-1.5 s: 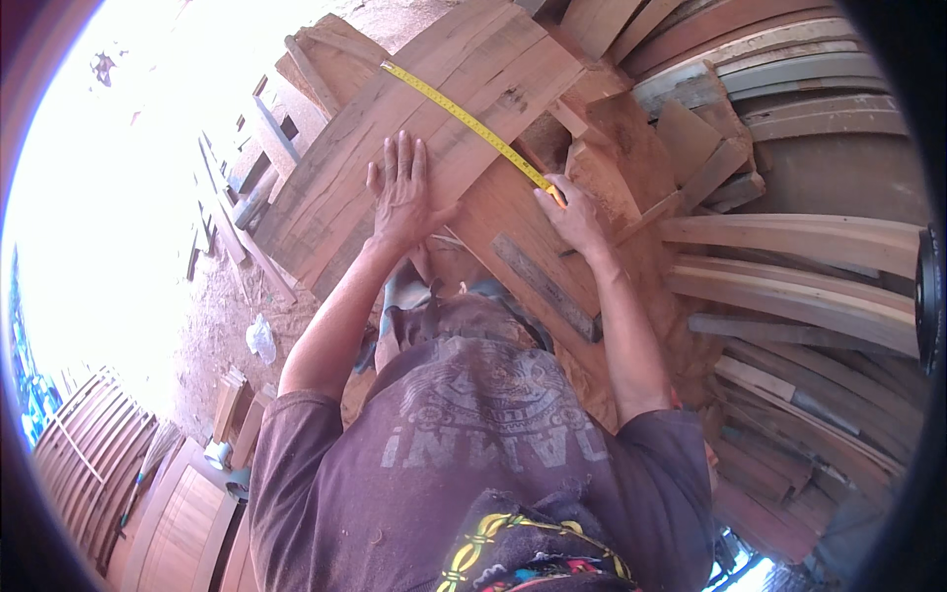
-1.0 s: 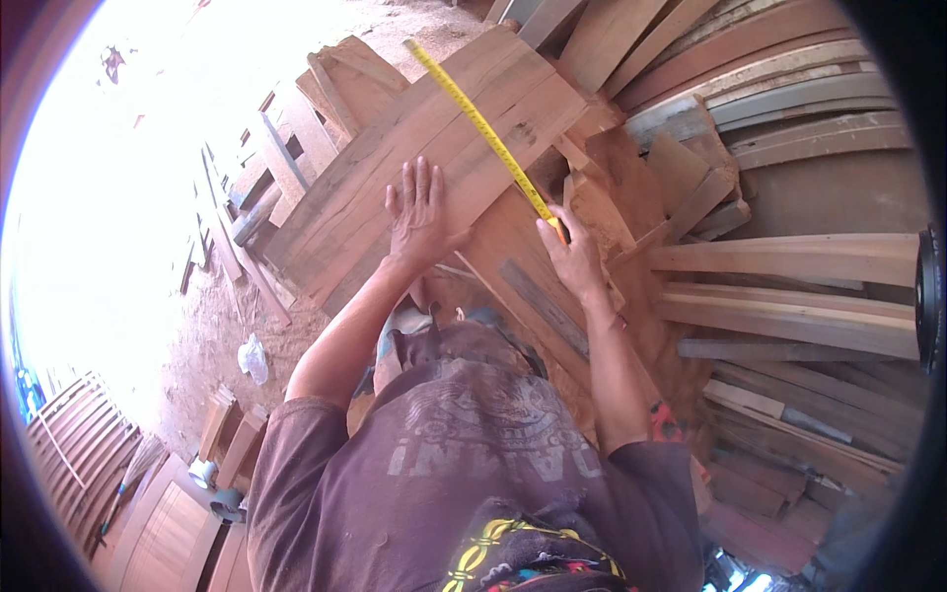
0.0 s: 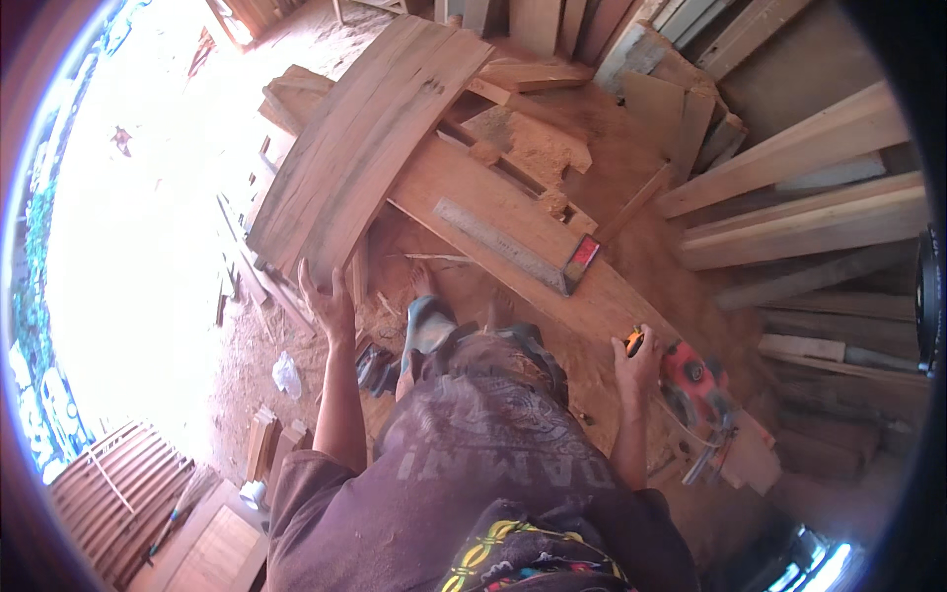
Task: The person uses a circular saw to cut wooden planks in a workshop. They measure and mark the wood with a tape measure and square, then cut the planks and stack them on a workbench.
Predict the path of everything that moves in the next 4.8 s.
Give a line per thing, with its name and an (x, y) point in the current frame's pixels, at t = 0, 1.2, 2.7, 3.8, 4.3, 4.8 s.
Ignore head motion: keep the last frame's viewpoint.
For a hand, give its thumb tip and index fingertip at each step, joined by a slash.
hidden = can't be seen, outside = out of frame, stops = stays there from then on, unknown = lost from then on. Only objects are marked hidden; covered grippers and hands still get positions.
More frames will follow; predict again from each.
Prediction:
bunch of wooden planks: (363, 144) (367, 152) (351, 130) (346, 131) (356, 149) (370, 174)
left hand: (336, 267)/(304, 257) (326, 288)/(332, 283) (290, 267)/(283, 279) (268, 271)/(272, 278) (280, 237)/(288, 249) (274, 248)/(289, 258)
right hand: (616, 340)/(645, 326) (489, 82)/(512, 65) (424, 32)/(451, 32) (429, 17)/(449, 25) (421, 7)/(432, 29) (436, 23)/(452, 50)

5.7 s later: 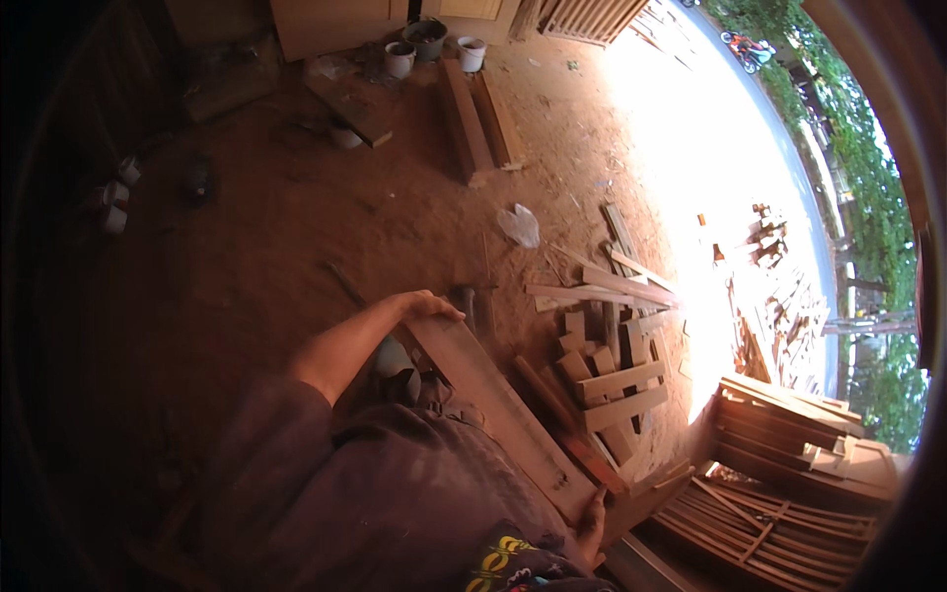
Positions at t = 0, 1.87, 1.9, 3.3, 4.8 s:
bunch of wooden planks: (500, 410) (488, 175) (485, 170) (475, 129) (472, 131)
left hand: (461, 318)/(447, 323) (448, 94)/(438, 109) (449, 91)/(439, 107) (421, 101)/(400, 105) (417, 98)/(406, 107)
right hand: (607, 478)/(586, 488) (603, 239)/(592, 275) (604, 235)/(593, 270) (529, 149)/(542, 162) (549, 148)/(545, 166)

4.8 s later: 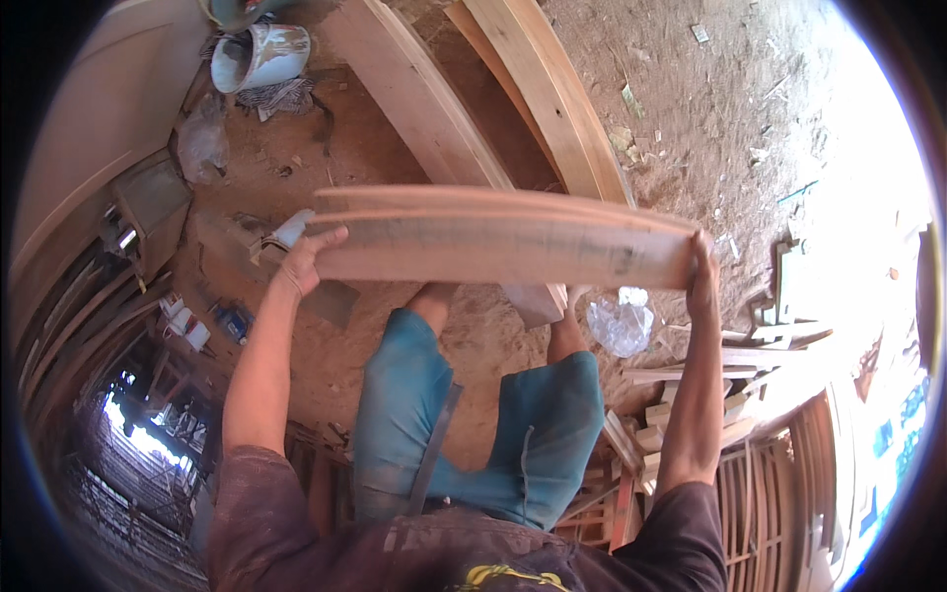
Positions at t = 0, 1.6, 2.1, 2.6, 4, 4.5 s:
bunch of wooden planks: (503, 240) (369, 183) (404, 173) (410, 162) (400, 166) (400, 166)
left hand: (341, 233)/(342, 219) (302, 123)/(301, 104) (372, 141)/(375, 145) (383, 148)/(389, 152) (414, 317)/(413, 305) (325, 346)/(335, 322)
right hand: (700, 233)/(687, 229) (519, 264)/(510, 255) (498, 268)/(506, 265) (481, 268)/(507, 266) (511, 355)/(523, 332) (511, 460)/(516, 463)

